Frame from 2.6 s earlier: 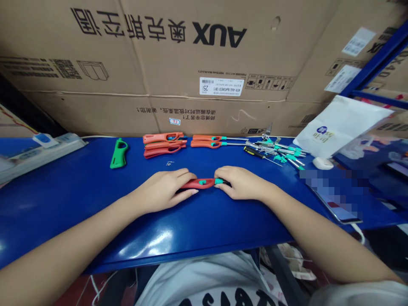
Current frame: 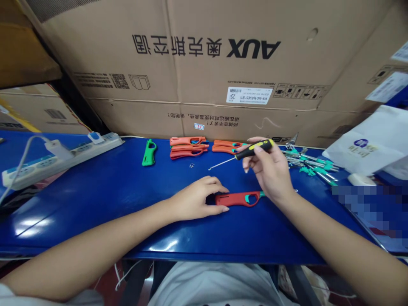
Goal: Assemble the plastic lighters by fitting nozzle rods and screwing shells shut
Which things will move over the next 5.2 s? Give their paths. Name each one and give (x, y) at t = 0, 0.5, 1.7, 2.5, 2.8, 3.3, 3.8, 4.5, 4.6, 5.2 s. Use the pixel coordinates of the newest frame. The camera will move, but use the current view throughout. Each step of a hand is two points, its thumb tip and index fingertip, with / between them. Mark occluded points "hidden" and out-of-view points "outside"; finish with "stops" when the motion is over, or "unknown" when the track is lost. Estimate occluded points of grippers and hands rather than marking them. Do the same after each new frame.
black and yellow screwdriver: (250, 151) (264, 157) (260, 162) (260, 164) (259, 165) (258, 165) (256, 167) (257, 176) stops
tiny metal screw: (210, 169) (225, 177) (224, 192) (223, 192) (223, 192) (222, 192) (222, 192) (228, 202) (228, 203) hidden
left hand: (228, 210)/(232, 195) (228, 182)/(232, 184) (224, 193)/(222, 197) (225, 195)/(223, 200) (224, 195)/(222, 200) (223, 195)/(221, 200) (223, 195)/(223, 197) (232, 217)/(235, 199) stops
right hand: (247, 150)/(246, 144) (269, 153)/(265, 150) (262, 155)/(258, 153) (261, 158)/(257, 156) (260, 157)/(257, 156) (258, 160)/(256, 158) (254, 162)/(255, 161) (251, 176)/(250, 168) (250, 178)/(249, 169) (246, 181)/(244, 168)

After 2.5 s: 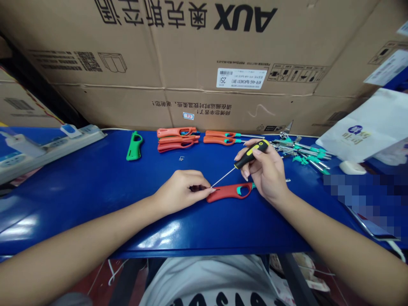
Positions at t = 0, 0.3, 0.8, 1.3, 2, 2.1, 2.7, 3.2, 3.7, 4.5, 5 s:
black and yellow screwdriver: (249, 156) (248, 157) (247, 158) (245, 159) (245, 170) (245, 170) (243, 172) (233, 172) (232, 170) (239, 170) (243, 169)
tiny metal screw: (212, 187) (212, 187) (210, 187) (210, 187) (215, 199) (214, 200) hidden hidden hidden hidden hidden
left hand: (214, 190)/(212, 195) (213, 190)/(212, 194) (212, 190)/(210, 195) (212, 189)/(213, 192) (222, 211)/(226, 193) (223, 213)/(226, 194) (222, 212)/(226, 194) (223, 211)/(223, 196) (223, 212)/(224, 194) (219, 210)/(224, 193) (219, 208)/(222, 194)
right hand: (252, 149)/(248, 147) (251, 149)/(247, 147) (248, 151)/(247, 149) (243, 154)/(245, 153) (239, 170)/(239, 161) (239, 172)/(238, 162) (235, 175)/(233, 161) (224, 181)/(221, 158) (223, 176)/(221, 156) (232, 172)/(230, 157) (237, 168)/(234, 155)

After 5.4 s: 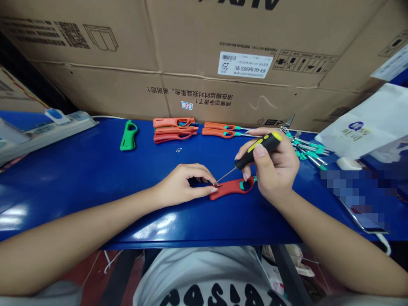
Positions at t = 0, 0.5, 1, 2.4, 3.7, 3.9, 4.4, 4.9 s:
black and yellow screwdriver: (256, 151) (257, 151) (249, 159) (244, 163) (235, 158) (234, 157) (234, 158) (236, 162)
left hand: (216, 191)/(217, 187) (216, 191)/(218, 191) (216, 193)/(218, 194) (215, 204)/(225, 186) (215, 204)/(224, 186) stops
right hand: (255, 146)/(252, 136) (257, 144)/(253, 137) (252, 159)/(242, 141) (241, 168)/(231, 145) (226, 169)/(231, 140) (232, 162)/(229, 137) (233, 163)/(228, 138) (230, 173)/(233, 136)

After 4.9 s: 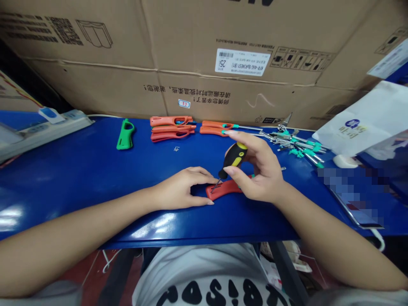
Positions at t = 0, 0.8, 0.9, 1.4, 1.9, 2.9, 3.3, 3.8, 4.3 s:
black and yellow screwdriver: (233, 160) (233, 169) (233, 170) (230, 165) (229, 167) (231, 169) (235, 165) (227, 172) (228, 173)
left hand: (214, 206)/(222, 186) (214, 205)/(221, 191) (215, 205)/(221, 190) (215, 205)/(222, 188) (213, 203)/(214, 188) (217, 203)/(209, 190) (217, 205)/(207, 191) (217, 204)/(209, 193) (216, 205)/(210, 192)
right hand: (227, 171)/(229, 134) (223, 178)/(222, 150) (223, 180)/(221, 150) (233, 172)/(221, 144) (232, 174)/(221, 145) (221, 176)/(219, 148) (222, 173)/(221, 147) (226, 180)/(215, 151) (235, 182)/(214, 156)

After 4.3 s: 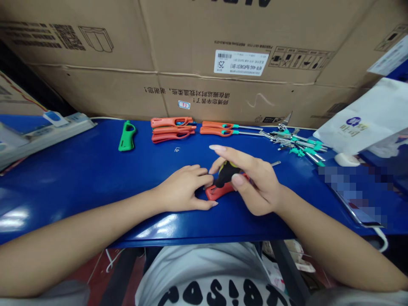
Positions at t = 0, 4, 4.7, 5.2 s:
red lighter with metal nozzle: (225, 188) (220, 190) (221, 189) (216, 189)
right hand: (234, 182)/(212, 156) (222, 181)/(212, 156) (224, 178)/(212, 159) (218, 180)/(220, 166)

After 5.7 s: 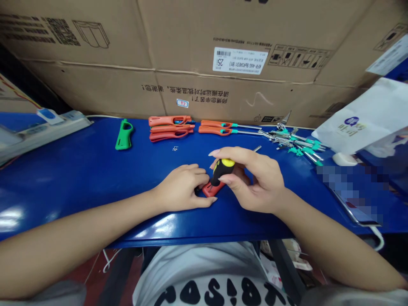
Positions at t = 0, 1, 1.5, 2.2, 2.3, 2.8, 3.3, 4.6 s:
red lighter with metal nozzle: (215, 188) (212, 189) (214, 188) (211, 191) (211, 191) (225, 178) (219, 177) (221, 119)
black and yellow screwdriver: (221, 171) (221, 174) (220, 166) (219, 173) (218, 174) (268, 123) (249, 156) (251, 122)
left hand: (215, 199)/(205, 192) (214, 197)/(205, 193) (214, 197)/(203, 193) (213, 197)/(205, 193) (212, 197)/(204, 193) (205, 196)/(191, 190) (197, 193)/(189, 176) (175, 145)/(170, 143)
right hand: (218, 179)/(210, 160) (214, 183)/(210, 169) (218, 178)/(209, 157) (214, 184)/(203, 164) (212, 186)/(202, 165) (258, 120)/(252, 113) (245, 162)/(246, 164) (243, 124)/(242, 123)

